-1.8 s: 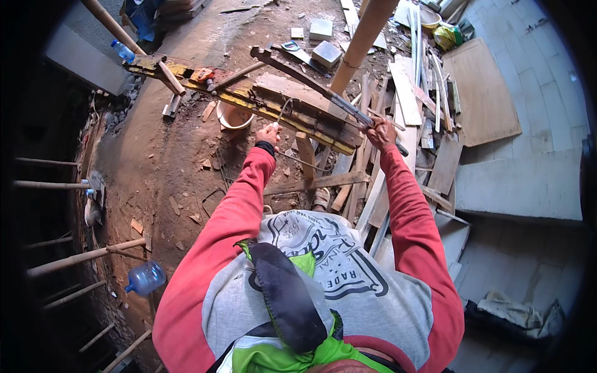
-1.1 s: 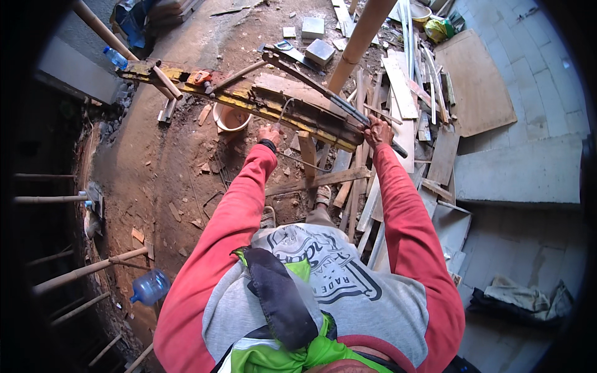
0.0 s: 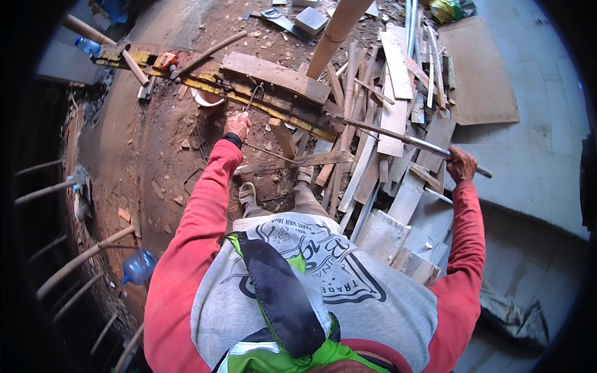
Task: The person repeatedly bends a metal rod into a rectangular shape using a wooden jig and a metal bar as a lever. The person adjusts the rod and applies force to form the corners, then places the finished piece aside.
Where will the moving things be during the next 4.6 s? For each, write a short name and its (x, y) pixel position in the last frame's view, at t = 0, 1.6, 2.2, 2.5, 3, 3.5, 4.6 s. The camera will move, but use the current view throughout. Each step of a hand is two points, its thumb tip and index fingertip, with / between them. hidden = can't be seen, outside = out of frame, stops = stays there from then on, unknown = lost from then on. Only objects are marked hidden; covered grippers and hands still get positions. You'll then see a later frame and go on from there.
rectangular bent metal rod: (283, 124) (280, 131) (284, 128) (286, 121) (281, 120) (283, 114) (301, 131)
long metal bending bar: (410, 141) (387, 143) (365, 186) (376, 178) (361, 183) (372, 170) (373, 133)
left hand: (245, 111)/(248, 125) (243, 117)/(246, 132) (250, 111)/(253, 125) (252, 106)/(255, 120) (247, 107)/(252, 121) (248, 106)/(253, 111) (293, 163)/(291, 161)
right hand: (452, 158)/(452, 154) (424, 149)/(424, 144) (382, 227)/(386, 225) (393, 216)/(396, 212) (377, 224)/(381, 224) (392, 210)/(395, 208) (344, 181)/(346, 181)

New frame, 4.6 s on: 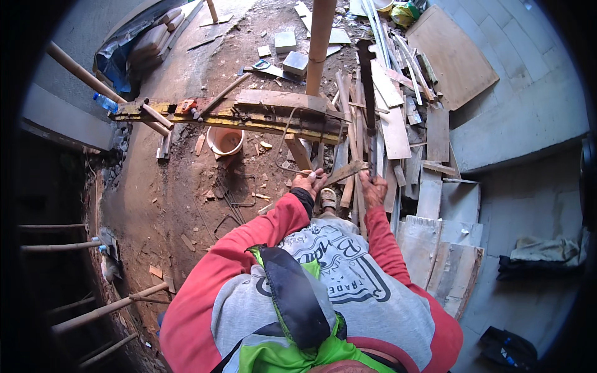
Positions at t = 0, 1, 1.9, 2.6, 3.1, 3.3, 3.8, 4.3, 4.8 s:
long metal bending bar: (371, 126) (354, 123) (344, 126) (344, 136) (337, 124) (342, 114) (343, 113) (342, 110) (342, 117)
left hand: (313, 172)/(311, 170) (284, 131)/(285, 138) (276, 135)/(276, 143) (274, 136)/(274, 142) (275, 139)/(275, 145) (277, 138)/(277, 143) (274, 137)/(272, 143) stops
right hand: (361, 174)/(363, 175) (330, 158)/(336, 154) (323, 145)/(328, 148) (322, 149)/(325, 154) (322, 142)/(325, 146) (325, 129)/(329, 134) stops

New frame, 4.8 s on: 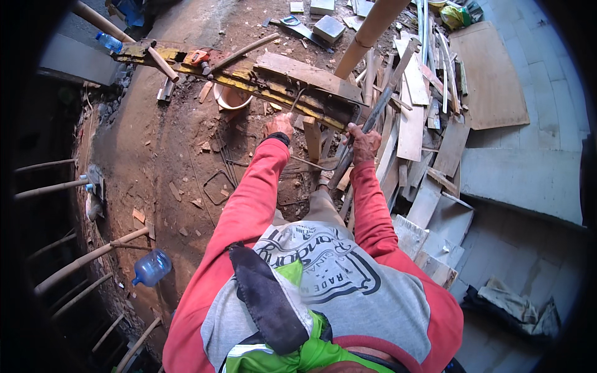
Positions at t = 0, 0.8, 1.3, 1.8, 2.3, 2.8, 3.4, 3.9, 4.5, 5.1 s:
rectangular bent metal rod: (324, 129) (322, 133) (319, 132) (317, 129) (317, 131) (317, 134) (316, 134) (315, 132) (316, 132) (312, 135)
long metal bending bar: (373, 117) (371, 123) (388, 167) (370, 182) (403, 176) (434, 124) (411, 87) (407, 92) (403, 92) (410, 116)
right hand: (352, 124)/(356, 130) (350, 130)/(353, 136) (372, 202)/(375, 207) (347, 229)/(351, 230) (405, 219)/(412, 222) (470, 125)/(474, 122) (437, 65)/(436, 61) (429, 73)/(428, 70) (428, 71)/(426, 69) (440, 106)/(442, 104)

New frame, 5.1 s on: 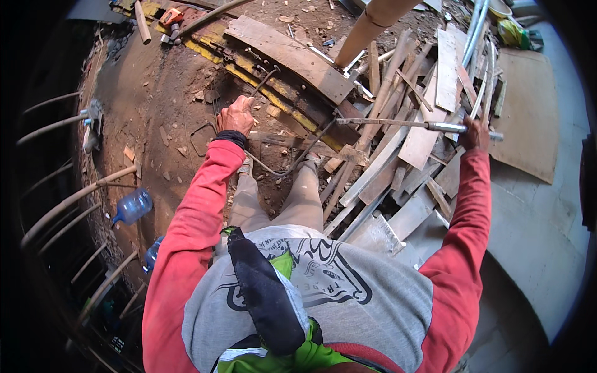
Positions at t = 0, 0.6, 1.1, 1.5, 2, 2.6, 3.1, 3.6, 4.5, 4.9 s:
rectangular bent metal rod: (285, 123) (290, 121) (289, 124) (307, 126) (340, 130) (372, 136) (103, 67) (135, 103) (236, 232) (284, 249)
long metal bending bar: (422, 125) (359, 201) (372, 201) (362, 208) hidden hidden hidden (308, 245) (295, 199) (336, 202)
left hand: (251, 97)/(245, 104) (257, 95)/(254, 98) (268, 145)/(266, 130) (294, 126)/(293, 117) (340, 99)/(336, 88) unknown
right hand: (463, 127)/(466, 126) (366, 241)/(367, 245) (362, 238)/(363, 244) (327, 228)/(328, 232) (318, 235)/(323, 237) (326, 232)/(327, 231) (317, 230)/(320, 230) (282, 246)/(284, 250) (275, 222)/(283, 221) (315, 241)/(326, 237)

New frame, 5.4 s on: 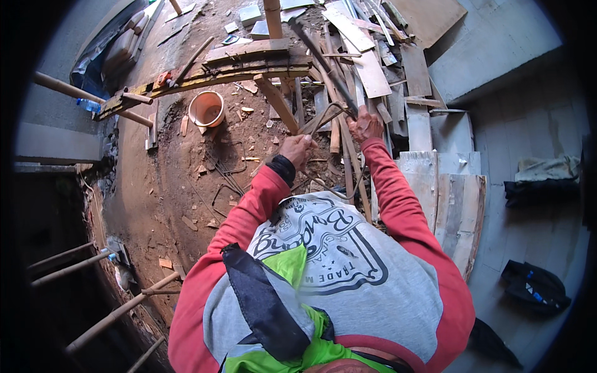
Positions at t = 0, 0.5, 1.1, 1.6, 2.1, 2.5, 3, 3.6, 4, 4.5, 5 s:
rectangular bent metal rod: (336, 146) (332, 161) (325, 163) (307, 153) (293, 162) (283, 151) (278, 109) (245, 102) (248, 101) (260, 88) (240, 95)
long metal bending bar: (336, 81) (311, 109) (311, 104) (307, 100) (293, 107) (295, 91) (326, 95) (337, 77) (297, 79) (313, 81) (282, 106)
left hand: (308, 136)/(314, 147) (304, 155)/(308, 164) (299, 159)/(303, 169) (279, 135)/(279, 138) (266, 148)/(266, 147) (223, 119)/(249, 123) (234, 132)/(240, 124) (203, 80)/(213, 76) (207, 67)/(218, 62) (217, 104)/(226, 94) (229, 51)/(220, 20)
right hand: (349, 117)/(360, 114) (333, 137)/(344, 133) (339, 133)/(344, 130) (340, 129)/(343, 126) (322, 138)/(328, 134) (310, 125)/(316, 126) (307, 109)/(314, 114) (322, 94)/(326, 99) (285, 86)/(291, 90) (298, 82)/(300, 89) (275, 103)/(278, 107)

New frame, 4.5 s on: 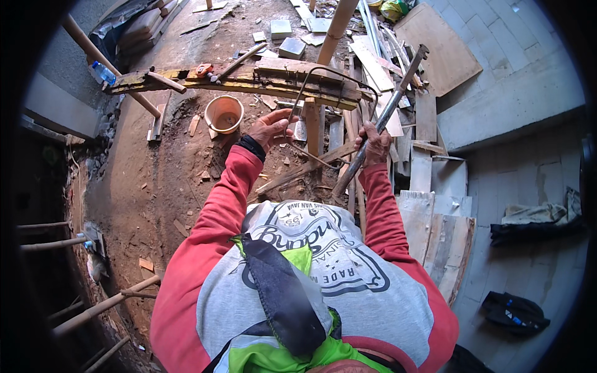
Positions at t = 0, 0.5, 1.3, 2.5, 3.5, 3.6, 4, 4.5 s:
rectangular bent metal rod: (331, 117) (340, 125) (319, 77) (316, 114) stops
long metal bending bar: (381, 125) (356, 142) (372, 176) (403, 120) (397, 117) (401, 116) (404, 119) (400, 124)
left hand: (284, 119)/(290, 111) (336, 78)/(346, 46) (295, 57)/(298, 52) (287, 108)/(285, 107) (287, 96)/(282, 97) (286, 99)/(281, 97) (282, 110)/(278, 92) (281, 111)/(276, 96)
right hand: (368, 122)/(366, 128) (352, 138)/(351, 141) (360, 188)/(360, 192) (398, 138)/(401, 142) (403, 138)/(409, 141) (408, 138)/(413, 138) (429, 138)/(431, 132) (427, 134)/(426, 127)

